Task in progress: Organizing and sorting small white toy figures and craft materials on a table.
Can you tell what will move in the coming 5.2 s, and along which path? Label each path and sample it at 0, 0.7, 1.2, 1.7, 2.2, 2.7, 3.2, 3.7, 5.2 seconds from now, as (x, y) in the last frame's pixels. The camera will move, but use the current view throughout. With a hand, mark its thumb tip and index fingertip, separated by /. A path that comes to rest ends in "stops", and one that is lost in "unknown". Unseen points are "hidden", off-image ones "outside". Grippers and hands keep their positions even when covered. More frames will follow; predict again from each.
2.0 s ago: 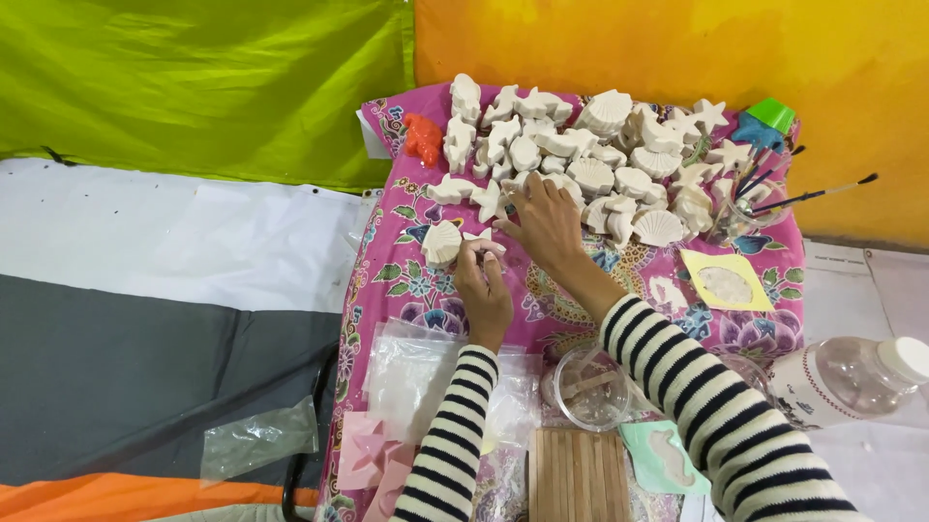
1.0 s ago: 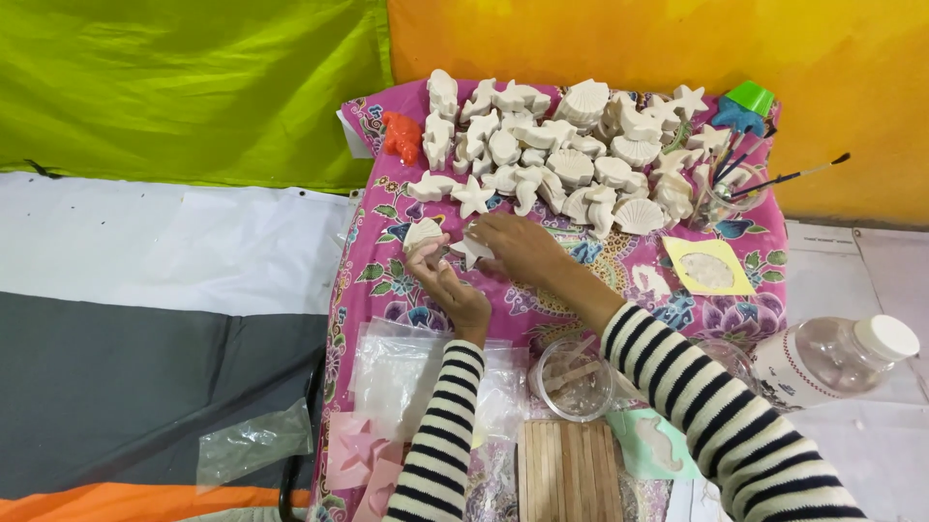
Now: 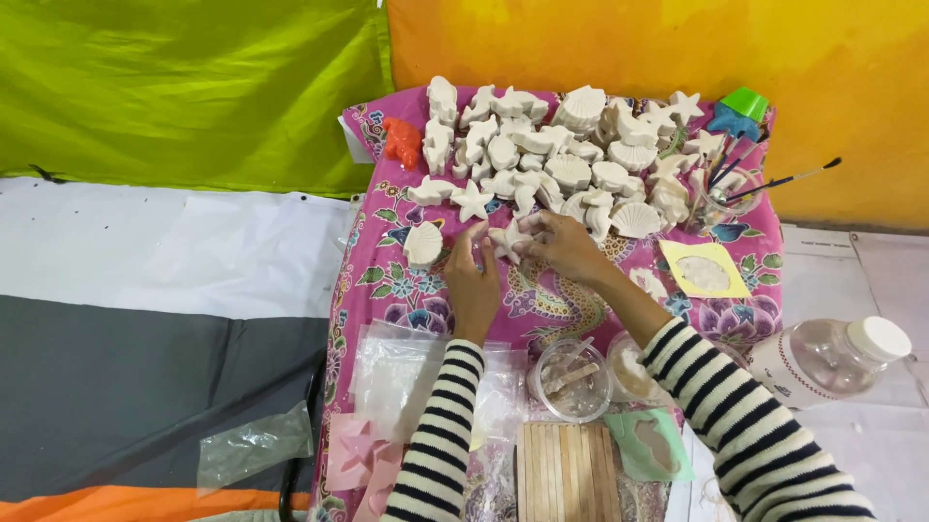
white plaster starfish: (509, 241) (507, 212) stops
white plaster scallop shell: (424, 244) (424, 244) (424, 244) (426, 233) (421, 221) (418, 209) stops
thick stack of clear plastic bags: (414, 386) (414, 386) (414, 386) (414, 386) (414, 386) (414, 386) (414, 386) (414, 386) (427, 411)
left hand: (484, 242)/(487, 225) (479, 244)/(484, 227) (483, 244)/(487, 229) (447, 239)/(423, 213) (443, 229)/(408, 209) (443, 201)/(412, 200) (435, 198)/(402, 206) (561, 238)/(568, 265) (440, 398)/(430, 353)
right hand: (513, 254)/(517, 233) (511, 222)/(519, 207) (530, 228)/(542, 204) (507, 240)/(512, 236) (590, 280)/(592, 275) (689, 334)/(682, 326) (710, 363)/(702, 352) (731, 317)/(697, 323) (477, 427)/(491, 404)

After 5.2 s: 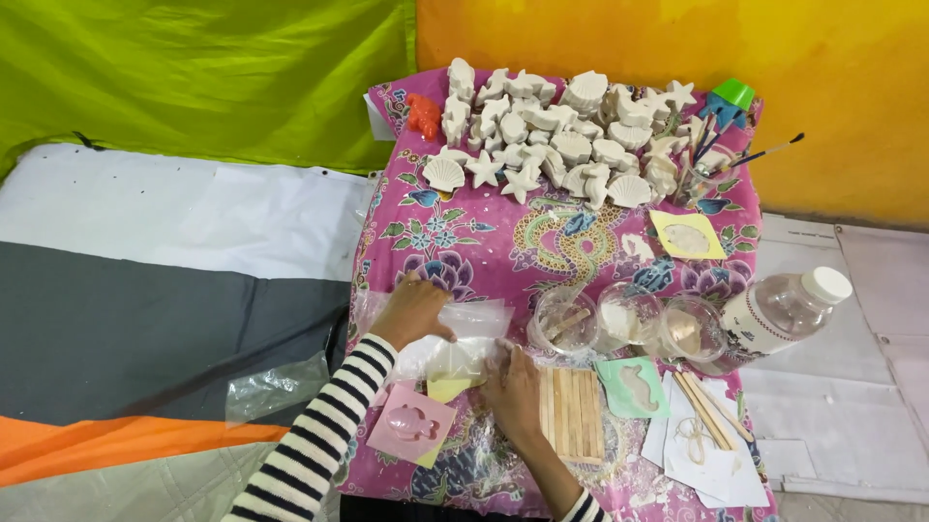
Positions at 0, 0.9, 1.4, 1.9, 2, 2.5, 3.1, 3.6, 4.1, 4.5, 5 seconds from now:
thick stack of clear plastic bags: (443, 345) (553, 373) (525, 380) (515, 407) (518, 405) (517, 409) (529, 401) (523, 405) (502, 395) (502, 393) (512, 401)
left hand: (453, 340)/(445, 302) (554, 423)/(521, 413) (507, 354)/(498, 357) (452, 388)/(434, 352) (457, 391)/(464, 353) (482, 368)/(474, 361) (486, 354)/(484, 351) (481, 364)/(477, 346) (468, 427)/(466, 402) (462, 423)/(456, 410) (487, 390)/(474, 383)
right hand: (486, 363)/(498, 346) (595, 329)/(591, 334) (546, 389)/(580, 372) (588, 417)/(584, 405) (587, 410)/(585, 401) (584, 403)/(582, 400) (618, 395)/(612, 385) (603, 421)/(609, 419) (520, 453)/(522, 417) (534, 444)/(520, 421) (551, 443)/(537, 421)

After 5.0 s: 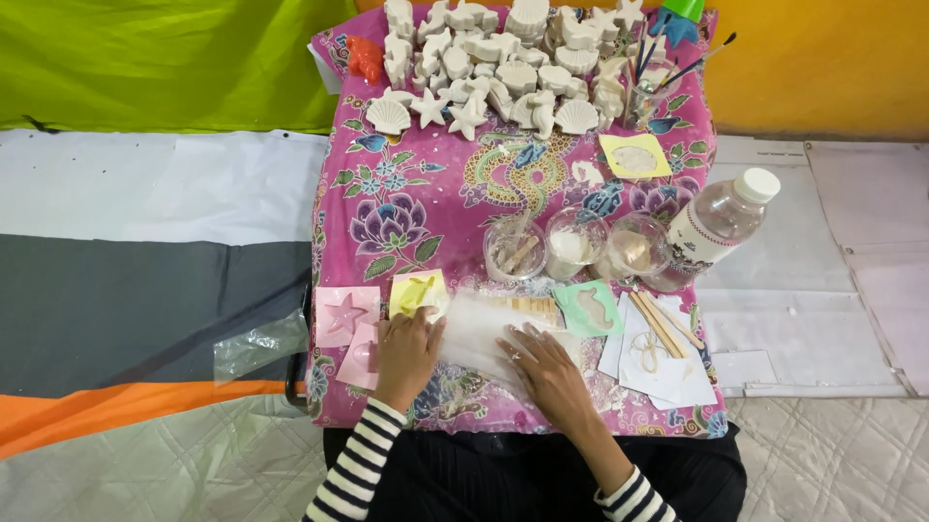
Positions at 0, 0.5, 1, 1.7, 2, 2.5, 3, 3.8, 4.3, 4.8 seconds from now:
thick stack of clear plastic bags: (486, 336) (495, 341) (502, 349) (502, 349) (502, 349) (502, 349) (500, 342) (486, 346) stops
thin bunch of clear plastic bags: hidden hidden (499, 342) (419, 162) (423, 162) (408, 164) stops
left hand: (445, 318)/(435, 315) (469, 330)/(454, 344) (459, 326)/(451, 337) (361, 169)/(357, 175) (369, 168)/(362, 172) (448, 301)/(444, 291) (437, 327)/(432, 290) (433, 304)/(422, 302) (431, 312)/(420, 293) (429, 304)/(423, 304)
right hand: (508, 361)/(496, 343) (508, 387)/(507, 354) (531, 359)/(549, 347) (481, 153)/(494, 140) (480, 160)/(481, 154) (525, 252)/(542, 244) (537, 334)/(547, 316) (537, 345)/(543, 339) (519, 343)/(532, 327) (522, 344)/(535, 330)

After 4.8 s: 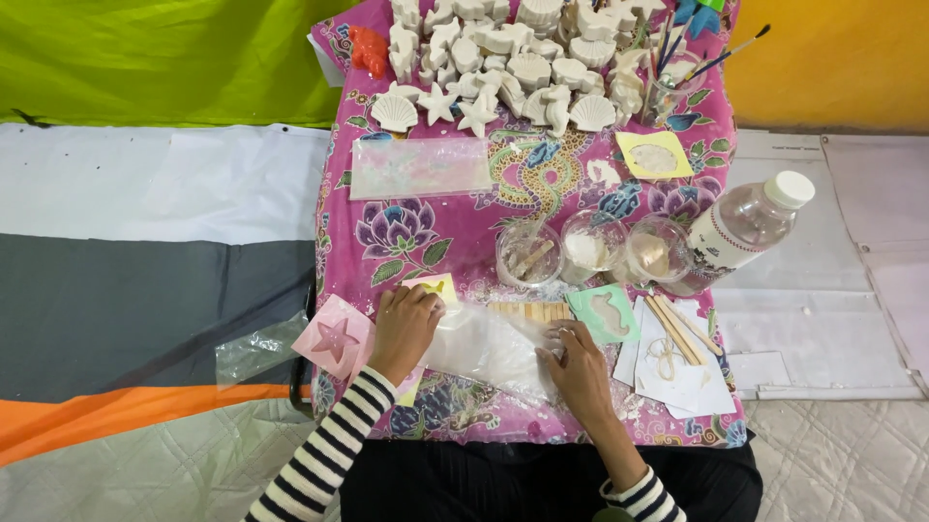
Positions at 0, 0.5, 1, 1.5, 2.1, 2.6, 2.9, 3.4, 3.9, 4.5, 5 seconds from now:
thick stack of clear plastic bags: (491, 352) (494, 342) (511, 326) (521, 322) (472, 252) (429, 161) (427, 165) (414, 164) stops
left hand: (442, 310)/(435, 310) (445, 313)/(445, 312) (436, 312)/(438, 309) (459, 328)/(457, 315) (403, 254)/(394, 254) (368, 158)/(363, 154) (370, 163)/(366, 157) (388, 217)/(392, 210) (425, 330)/(416, 304) (431, 320)/(424, 307) (440, 320)/(435, 313)
right hand: (538, 352)/(551, 337) (537, 356)/(558, 327) (554, 338)/(566, 334) (575, 338)/(575, 330) (547, 262)/(549, 251) (489, 162)/(481, 148) (490, 173)/(484, 152) (574, 207)/(572, 183) (533, 360)/(555, 329) (541, 359)/(541, 336) (557, 355)/(554, 341)

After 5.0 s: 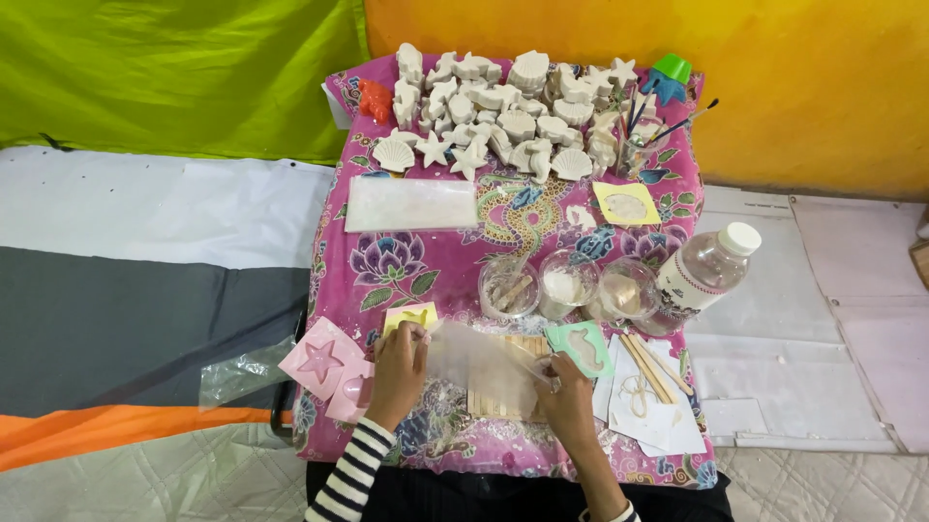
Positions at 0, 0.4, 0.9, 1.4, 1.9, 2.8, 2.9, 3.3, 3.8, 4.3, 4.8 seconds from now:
thin bunch of clear plastic bags: (483, 367) (494, 355) (492, 354) (451, 261) (415, 190) (408, 181) hidden hidden hidden hidden hidden
left hand: (426, 343)/(422, 336) (440, 356)/(435, 328) (437, 340)/(431, 343) (385, 244)/(382, 255) (361, 181)/(350, 179) (368, 181)/(358, 165) (397, 188)/(392, 176) (445, 212)/(439, 191) (474, 251)/(479, 233) (569, 353)/(574, 318) (562, 399)/(552, 357)
right hand: (537, 383)/(534, 368) (544, 376)/(551, 371) (550, 352)/(552, 345) (524, 252)/(529, 249) (474, 188)/(472, 189) (514, 181)/(499, 165) (510, 189)/(495, 175) (523, 206)/(509, 197) (582, 234)/(575, 255) (575, 373)/(566, 349) (549, 418)/(546, 394)

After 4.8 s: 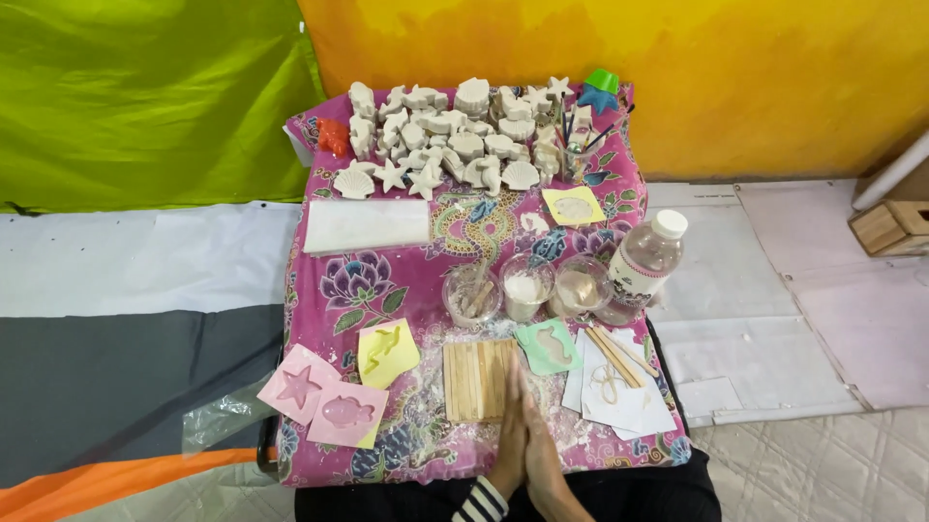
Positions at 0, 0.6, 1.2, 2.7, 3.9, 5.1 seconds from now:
pink starfish mold: (299, 383) (299, 383) (299, 383) (295, 376) (338, 313) (338, 313)
left hand: (520, 396)/(510, 359) (484, 389)/(460, 357) (447, 375)/(432, 356) (292, 391)/(266, 388) (300, 336)/(303, 319) (287, 315)/(282, 312)
right hand: (509, 416)/(509, 396) (490, 408)/(493, 380) (543, 391)/(540, 355) (455, 355)/(460, 349) (468, 374)/(473, 368) (675, 399)/(674, 394)

